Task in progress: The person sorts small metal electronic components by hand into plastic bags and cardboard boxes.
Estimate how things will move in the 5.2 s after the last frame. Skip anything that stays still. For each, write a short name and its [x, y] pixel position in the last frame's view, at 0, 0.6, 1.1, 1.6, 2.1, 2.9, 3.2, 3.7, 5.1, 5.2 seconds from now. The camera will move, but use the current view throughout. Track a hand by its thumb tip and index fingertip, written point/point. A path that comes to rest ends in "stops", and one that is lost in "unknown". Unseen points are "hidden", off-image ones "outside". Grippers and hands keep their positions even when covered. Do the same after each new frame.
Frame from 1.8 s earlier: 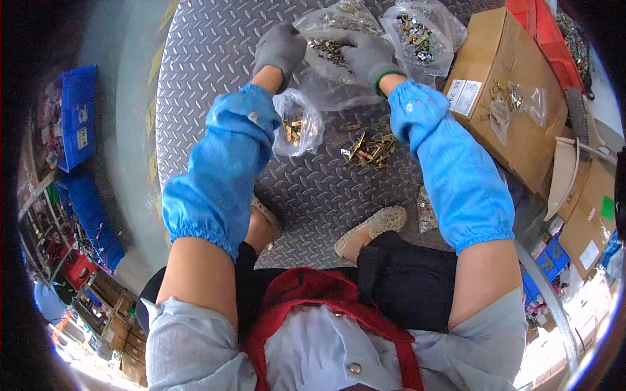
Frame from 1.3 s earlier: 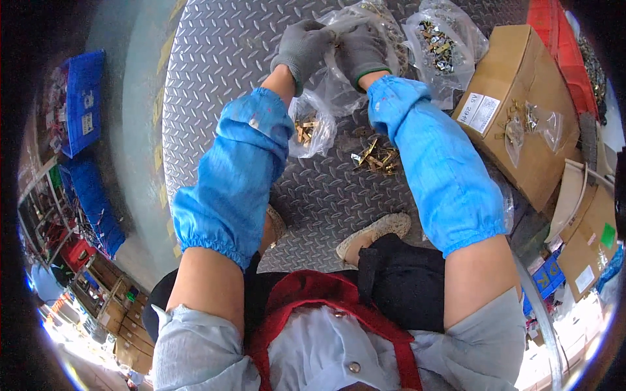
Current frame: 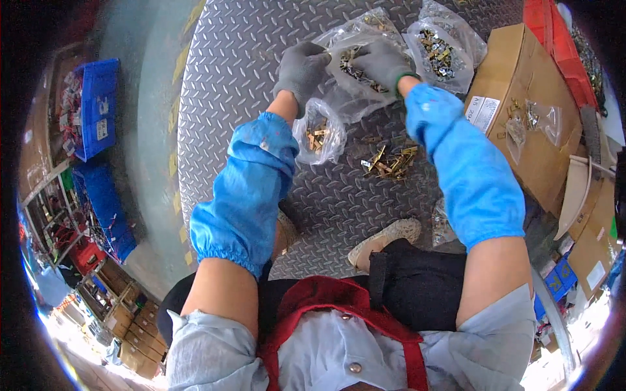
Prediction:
wide clear bag of mixed metal parts: [360, 74] [385, 90] [385, 111] [374, 95] [374, 95] [374, 95] [380, 76] [357, 85] [351, 79] [350, 78]
crumpled clear bag of metal parts: [367, 25] [367, 25] [367, 25] [367, 25] [372, 37] [363, 39] [358, 40] [349, 38] stops
left hand: [328, 56]/[323, 54] [365, 67]/[363, 59] [348, 68]/[350, 65] [334, 69]/[336, 51] [357, 61]/[351, 50] [329, 46]/[323, 41] [359, 69]/[370, 54] [343, 79]/[346, 69] [338, 67]/[337, 53] [338, 70]/[337, 60]
right hand: [355, 61]/[361, 58] [384, 70]/[382, 63] [359, 80]/[353, 82] [329, 137]/[340, 130] [387, 53]/[388, 24] [384, 47]/[384, 30] [373, 103]/[374, 95] [368, 90]/[367, 82] [359, 59]/[359, 49] [357, 61]/[356, 52]

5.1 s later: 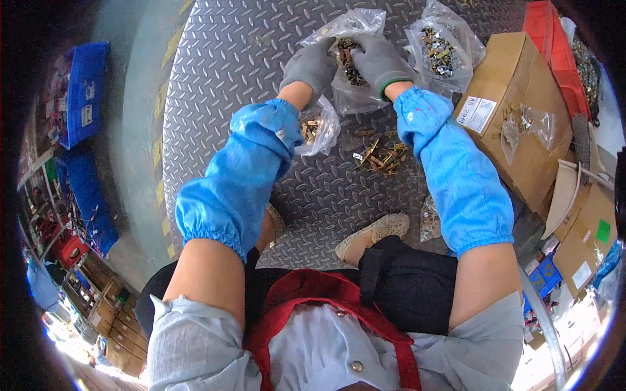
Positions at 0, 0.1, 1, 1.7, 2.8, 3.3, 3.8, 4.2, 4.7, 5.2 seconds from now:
wide clear bag of mixed metal parts: [351, 68] [350, 67] [358, 66] [344, 66] [363, 73] [364, 73] [359, 75] [362, 78] [355, 80] [363, 77]
left hand: [334, 56]/[334, 42] [334, 60]/[333, 49] [337, 63]/[328, 59] [335, 62]/[327, 54] [331, 74]/[331, 62] [334, 69]/[333, 61] [332, 78]/[333, 68] [329, 78]/[330, 67] [324, 73]/[325, 68] [297, 115]/[298, 110]
right hand: [357, 50]/[357, 40] [354, 52]/[353, 43] [379, 56]/[374, 51] [353, 56]/[357, 48] [397, 72]/[397, 59] [392, 61]/[391, 57] [389, 62]/[389, 54] [393, 66]/[398, 61] [376, 67]/[379, 59] [311, 111]/[315, 112]

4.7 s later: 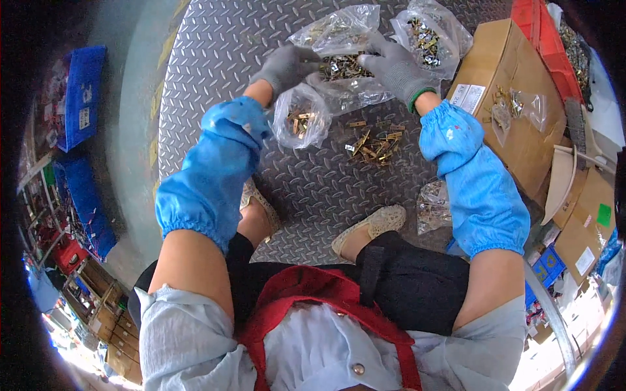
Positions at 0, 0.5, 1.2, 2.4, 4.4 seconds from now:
bunch of brass strips: [375, 146] [375, 146] [367, 144] [372, 145] [293, 139]
left hand: [315, 67]/[316, 63] [290, 109]/[290, 104] [344, 147]/[340, 143] [371, 121]/[379, 139] [297, 135]/[299, 134]
right hand: [364, 58]/[367, 51] [303, 103]/[306, 105] [377, 170]/[363, 137] [374, 151]/[377, 135] [362, 158]/[359, 150]

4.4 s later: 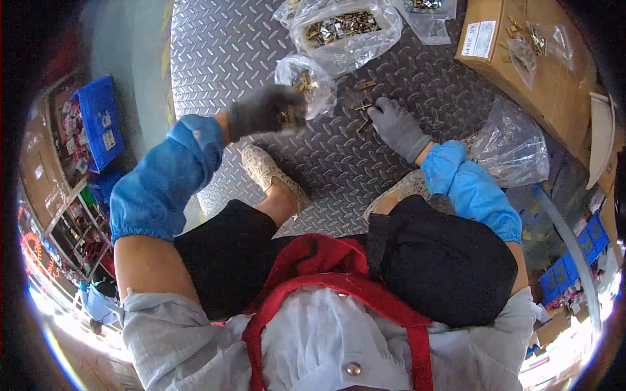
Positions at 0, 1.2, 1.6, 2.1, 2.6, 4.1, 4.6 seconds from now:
bunch of brass strips: [290, 115] [295, 81] stops
few small brass pieces: [364, 114] [364, 114] [364, 114] [358, 113] [345, 114] hidden hidden
left hand: [298, 110]/[302, 108] [274, 89]/[272, 93] [315, 98]/[311, 96] [354, 113]/[363, 128] [339, 111]/[347, 119] [356, 128]/[353, 123] [349, 136]/[347, 131]
right hand: [378, 121]/[373, 113] [392, 133]/[401, 107] [384, 130]/[388, 118] [367, 118]/[372, 95] [366, 109]/[367, 104] [399, 130]/[401, 120] [398, 128]/[399, 123]

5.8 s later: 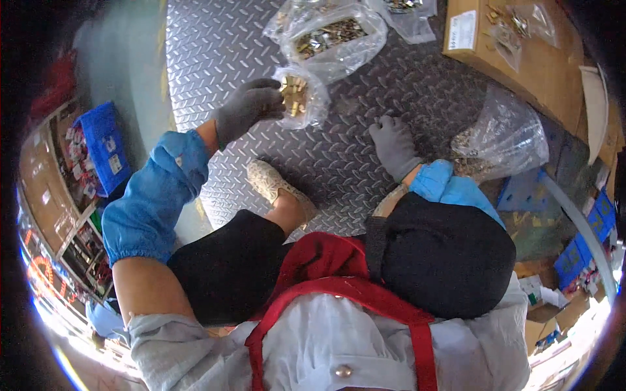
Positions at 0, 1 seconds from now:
left hand: [278, 93]/[283, 91] [273, 95]/[260, 89]
right hand: [380, 133]/[380, 126] [371, 132]/[367, 119]

